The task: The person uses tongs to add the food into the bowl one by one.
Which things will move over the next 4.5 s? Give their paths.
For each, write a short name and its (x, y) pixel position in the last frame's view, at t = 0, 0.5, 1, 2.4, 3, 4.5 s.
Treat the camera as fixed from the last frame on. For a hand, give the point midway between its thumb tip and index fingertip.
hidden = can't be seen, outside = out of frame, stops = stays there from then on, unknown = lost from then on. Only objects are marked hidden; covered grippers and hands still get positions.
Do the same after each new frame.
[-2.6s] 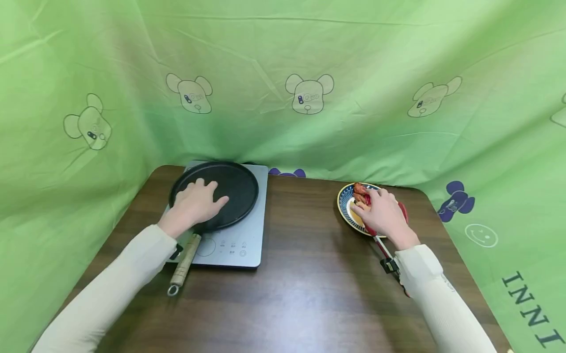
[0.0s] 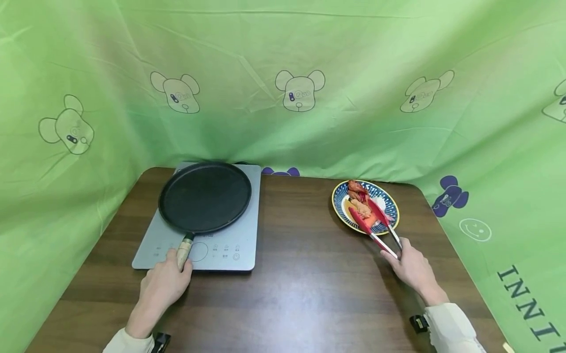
red-tipped metal tongs: (383, 235) (385, 230) (380, 233) (371, 227) (369, 221) (374, 221)
right hand: (397, 249) (400, 240) (394, 247) (386, 240) (386, 232) (395, 236)

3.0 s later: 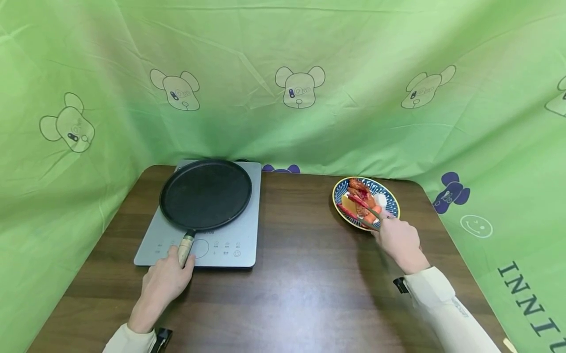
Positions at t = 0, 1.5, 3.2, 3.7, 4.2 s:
flat yellow-orange food slice: (347, 204) (347, 204) (336, 202) stops

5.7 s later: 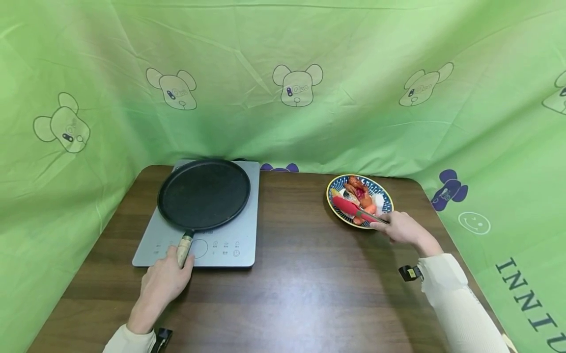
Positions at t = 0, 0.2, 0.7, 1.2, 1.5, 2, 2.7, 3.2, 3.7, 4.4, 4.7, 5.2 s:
red-tipped metal tongs: (363, 214) (363, 214) (367, 213) (362, 209) (356, 208) (335, 204) (285, 206) (262, 205) (245, 204) (234, 198) (230, 194) (223, 192)
flat yellow-orange food slice: (336, 195) (337, 195) (343, 189) (336, 182) (330, 179) (309, 174) (257, 180) (232, 180) (216, 182) (205, 179) (203, 176) (195, 177)
right hand: (382, 229) (380, 228) (385, 220) (378, 220) (370, 222) (348, 219) (302, 223) (278, 221) (263, 219) (253, 211) (248, 206) (239, 204)

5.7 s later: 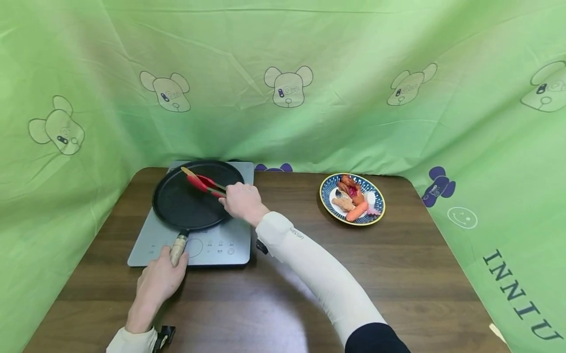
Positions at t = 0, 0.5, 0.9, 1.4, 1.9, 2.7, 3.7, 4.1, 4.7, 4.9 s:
red-tipped metal tongs: (213, 189) (213, 191) (210, 190) (211, 188) (246, 184) (292, 185) (359, 192) (368, 200) (365, 204) (366, 205)
flat yellow-orange food slice: (188, 173) (189, 175) (186, 181) (187, 190) stops
right hand: (229, 201) (229, 202) (227, 202) (230, 199) (266, 195) (310, 197) (378, 201) (392, 212) (390, 214) (388, 215)

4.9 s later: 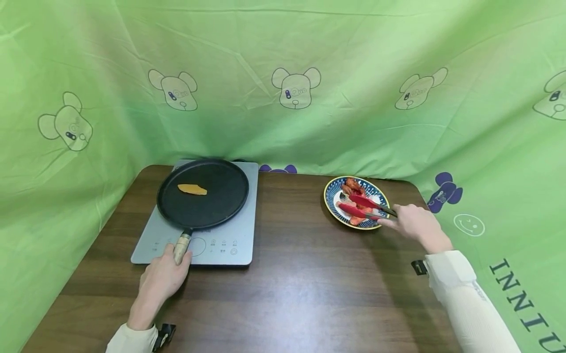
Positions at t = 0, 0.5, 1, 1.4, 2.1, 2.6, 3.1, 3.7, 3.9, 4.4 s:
red-tipped metal tongs: (371, 209) (369, 208) (365, 212) (366, 213) (362, 211) (363, 209) (363, 206) (358, 204) (354, 202) (343, 200)
pinkish salmon piece: (348, 203) (348, 203) (348, 203) (345, 206) (341, 202) (343, 195) (343, 191) (336, 187) (332, 185) (319, 183)
right hand: (394, 220) (391, 221) (388, 222) (388, 224) (382, 223) (382, 219) (382, 221) (377, 214) (373, 214) (360, 211)

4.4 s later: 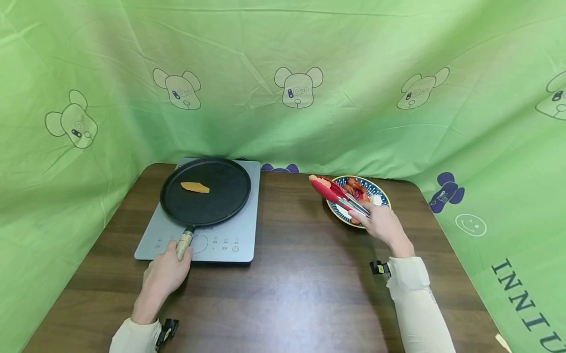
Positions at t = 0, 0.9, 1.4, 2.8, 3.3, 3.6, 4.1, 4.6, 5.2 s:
red-tipped metal tongs: (344, 199) (319, 193) (301, 190) (251, 194) (244, 200) (240, 196) (237, 196) (237, 191) (228, 186)
pinkish salmon piece: (320, 181) (294, 176) (275, 173) (223, 183) (216, 189) (213, 185) (212, 184) (211, 181) (206, 175)
right hand: (361, 210) (339, 208) (320, 203) (273, 206) (265, 211) (260, 208) (257, 207) (254, 202) (247, 197)

